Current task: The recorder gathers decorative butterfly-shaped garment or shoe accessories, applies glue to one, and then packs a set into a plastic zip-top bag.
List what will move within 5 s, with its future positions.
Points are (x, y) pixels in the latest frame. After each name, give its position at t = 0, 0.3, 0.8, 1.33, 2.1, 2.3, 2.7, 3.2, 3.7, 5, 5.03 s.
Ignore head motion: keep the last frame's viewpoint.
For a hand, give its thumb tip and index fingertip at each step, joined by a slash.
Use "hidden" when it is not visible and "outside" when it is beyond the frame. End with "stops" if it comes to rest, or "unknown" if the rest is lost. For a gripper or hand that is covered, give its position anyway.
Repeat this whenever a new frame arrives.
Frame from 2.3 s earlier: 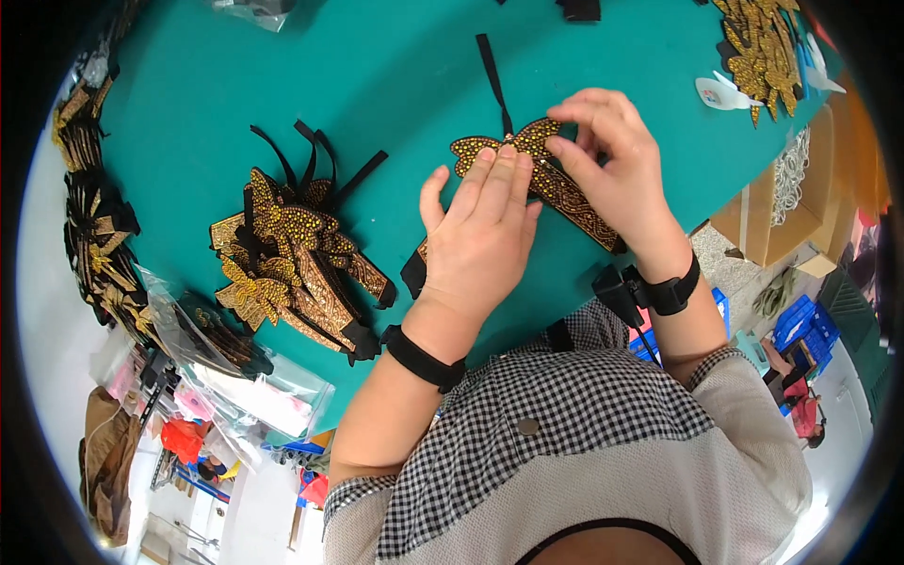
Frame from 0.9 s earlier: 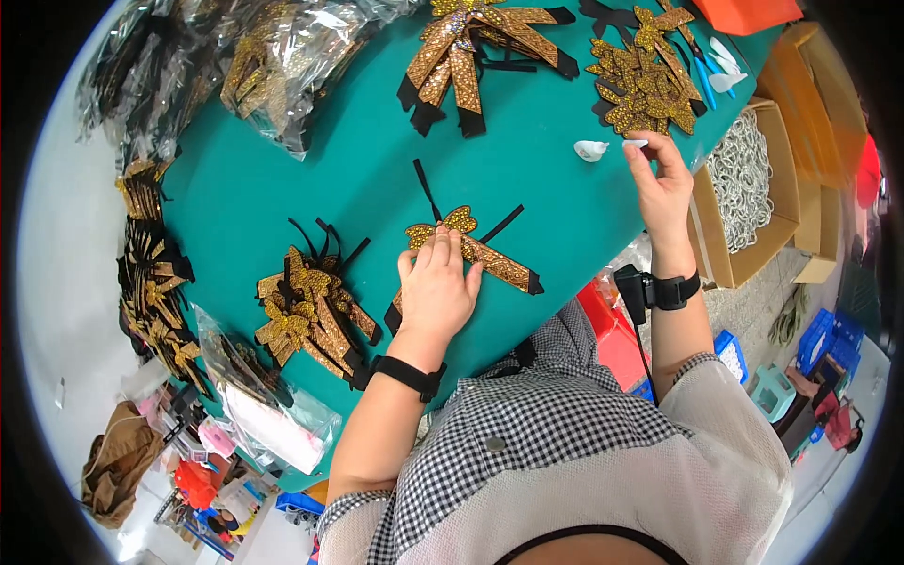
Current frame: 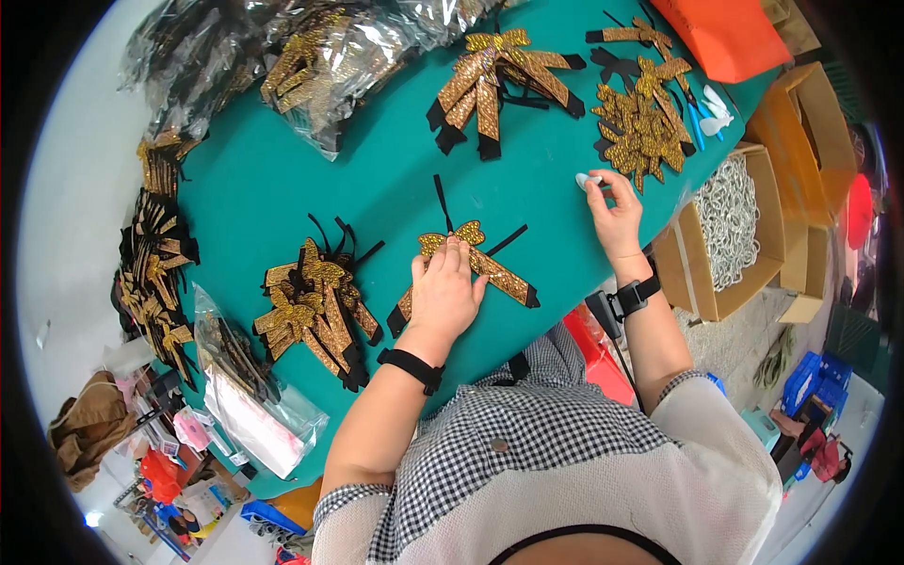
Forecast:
gold rhinestone butterfly strap: (452, 243) (453, 243) (452, 246) (453, 245) (458, 244) (465, 247) (448, 107) (530, 55) (492, 56) stops
stack of gold and black butterfly straps: (314, 308) (314, 308) (314, 308) (314, 308) (314, 308) (314, 308) (314, 308) (314, 308) (316, 301) (315, 293) (321, 290)
left hand: (482, 276)/(462, 241) (485, 276)/(466, 241) (483, 287)/(472, 252) (446, 335)/(432, 307) (410, 368)/(400, 349) (403, 373)/(396, 354) (389, 369)/(383, 353) (358, 371)/(345, 355) (352, 341)/(322, 337) (350, 329)/(343, 322) (353, 328)/(338, 321)
right hand: (589, 184)/(594, 174) (594, 179)/(604, 160) (558, 253)/(571, 228) (455, 291)/(455, 240) (506, 263)/(505, 243) (516, 252)/(511, 233) (511, 130)/(503, 107) (575, 49)/(581, 46) (368, 293)/(392, 284) (369, 272)/(369, 278) (373, 270)/(374, 275)

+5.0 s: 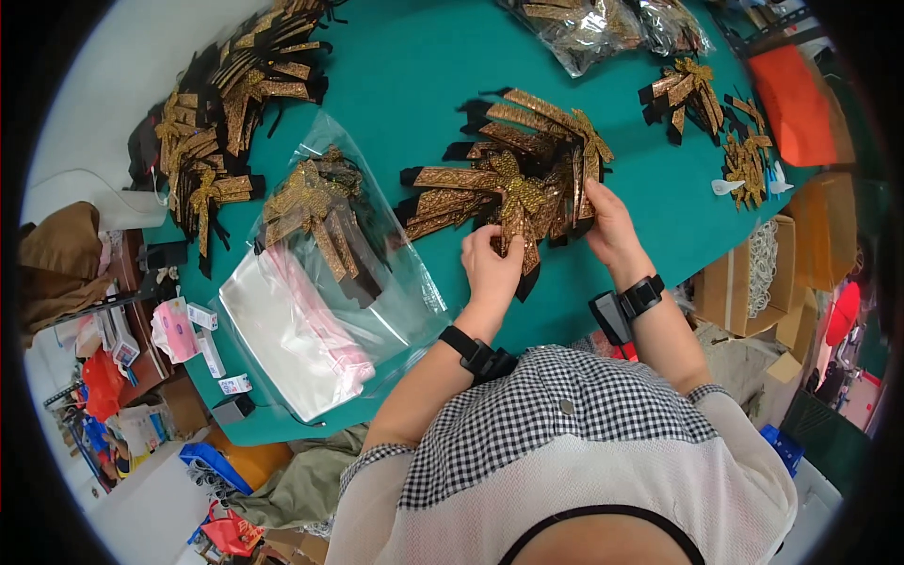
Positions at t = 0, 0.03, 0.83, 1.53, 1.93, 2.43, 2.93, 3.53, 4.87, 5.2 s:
stack of gold and black butterfly straps: (523, 177) (525, 178) (518, 177) (604, 134) (555, 205) (569, 256) (575, 271) (552, 246) (433, 236) (474, 200)
left hand: (517, 236)/(500, 229) (513, 237)/(490, 228) (505, 235)/(478, 223) (520, 236)/(484, 213) (599, 276)/(588, 210) (583, 303)/(580, 235) (584, 307)/(584, 222) (559, 290)/(560, 218) (461, 267)/(438, 226) (506, 226)/(493, 203)
right hand: (589, 180)/(576, 187) (587, 181)/(576, 188) (542, 189)/(553, 199) (615, 173)/(612, 165) (553, 281)/(594, 211) (605, 291)/(589, 241) (620, 291)/(594, 227) (586, 287)/(560, 232) (507, 299)/(505, 239) (518, 242)/(517, 231)

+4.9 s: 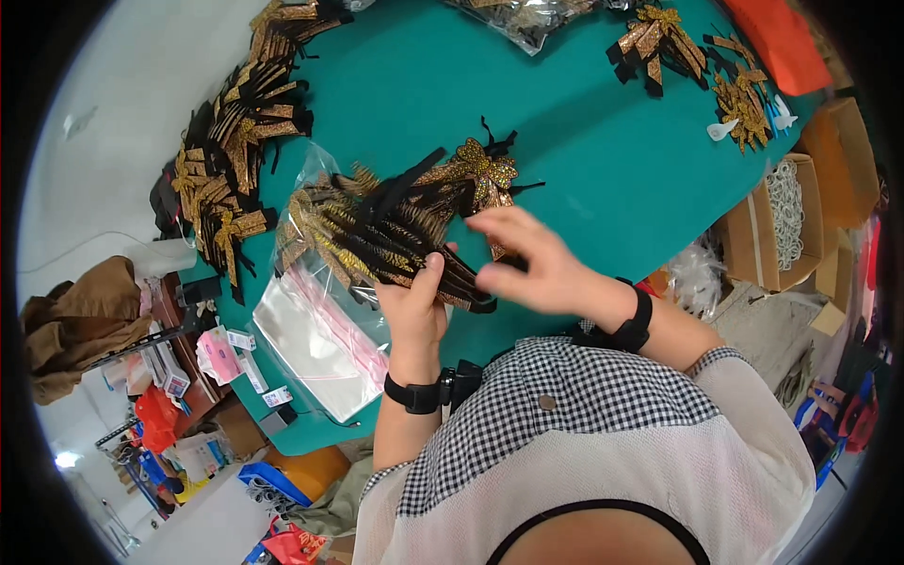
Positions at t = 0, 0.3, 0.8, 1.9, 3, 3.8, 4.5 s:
stack of gold and black butterfly straps: (400, 233) (444, 196) (441, 200) (403, 230) (398, 225) (382, 246) (378, 233)
left hand: (435, 257)/(411, 224) (487, 213)/(472, 194) (459, 222)/(453, 204) (432, 256)/(429, 227) (408, 252)/(409, 223) (409, 287)/(408, 239) (409, 279)/(407, 224)
right hand: (484, 280)/(474, 224) (509, 226)/(509, 216) (486, 240)/(479, 230) (509, 193)/(514, 179) (463, 262)/(470, 217) (496, 185)/(508, 166) (498, 197)/(513, 176)

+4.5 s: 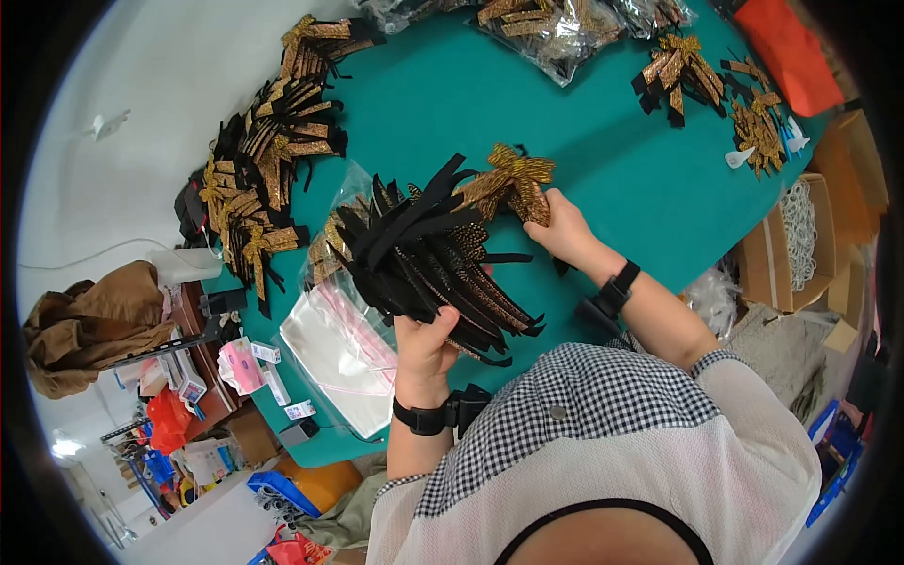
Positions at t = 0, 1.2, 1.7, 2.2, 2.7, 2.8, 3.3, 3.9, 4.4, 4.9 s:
stack of gold and black butterfly straps: (424, 261) (527, 250) (527, 251) (513, 225) (551, 204) (558, 199) (554, 232) (569, 297) (586, 268) (579, 282)
left hand: (455, 307)/(449, 253) (511, 322)/(523, 261) (539, 323)/(532, 258) (582, 284)/(548, 227) (621, 268)/(572, 205) (631, 277)/(579, 203) (496, 295)/(547, 212) (521, 308)/(576, 257) (621, 330)/(618, 264) (627, 338)/(624, 288)
right hand: (528, 225)/(543, 205) (598, 306)/(609, 254) (591, 327)/(595, 255) (575, 351)/(556, 216) (590, 301)/(571, 244) (596, 296)/(575, 248) (593, 329)/(571, 260) (635, 334)/(617, 199) (642, 301)/(621, 202) (621, 327)/(594, 293)

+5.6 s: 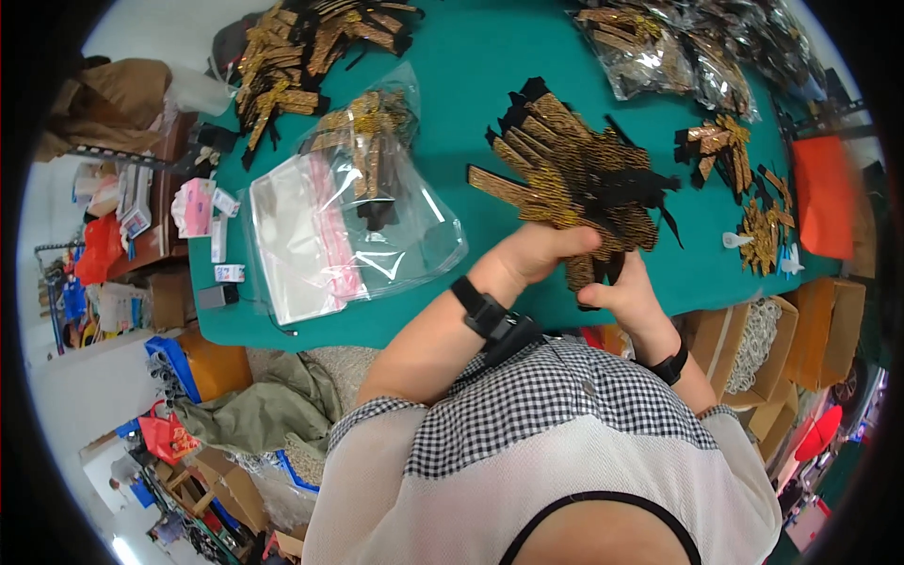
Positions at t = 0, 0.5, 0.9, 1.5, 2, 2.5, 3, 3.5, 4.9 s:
stack of gold and black butterfly straps: (582, 184) (608, 197) (626, 248) (499, 337) (473, 293) (483, 277) (446, 286) (438, 290) (469, 265)
clear plastic bag with gold straps: (381, 169) (381, 169) (381, 169) (372, 162) (334, 165) (340, 157) stops
left hand: (591, 236)/(609, 211) (652, 272)/(650, 241) (517, 300)/(507, 238) (391, 233)/(390, 221) (369, 222)/(372, 214) (376, 259)/(374, 234) (384, 270)/(431, 250) (362, 279)/(414, 214) (378, 282)/(378, 245)
right hand: (588, 297)/(593, 219) (582, 294)/(590, 253) (614, 333)/(597, 276) (491, 415)/(503, 356) (464, 361)/(467, 318) (453, 337)/(461, 298) (414, 344)/(439, 307) (422, 354)/(438, 312) (432, 323)/(445, 285)

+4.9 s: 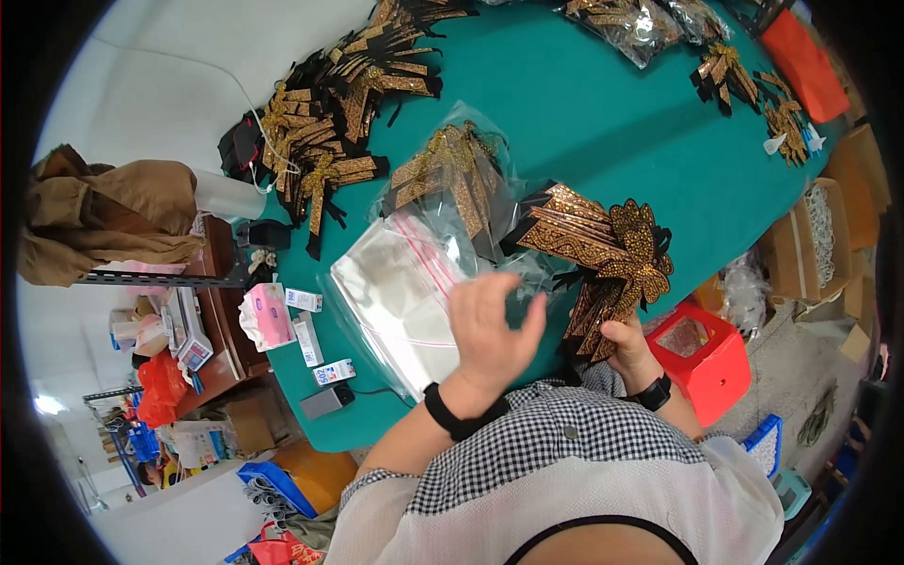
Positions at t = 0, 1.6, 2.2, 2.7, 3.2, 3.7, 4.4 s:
stack of gold and black butterfly straps: (610, 257) (578, 237) (543, 247) (585, 203) (578, 187) (578, 181) (565, 167)
clear plastic bag with gold straps: (459, 184) (449, 169) (456, 154) (468, 159) (464, 183) (470, 176) (462, 178)
left hand: (541, 306)/(526, 269) (516, 191)/(512, 176) (563, 150)/(544, 160) (527, 205)/(516, 172) (504, 273)/(499, 274) (512, 261)/(508, 249) (527, 275)/(525, 269)
right hand: (604, 325)/(591, 288) (560, 307)/(585, 261) (513, 304)/(543, 252) (561, 252)/(561, 232) (591, 214)/(572, 211) (598, 212)/(570, 202) (573, 195)/(550, 187)

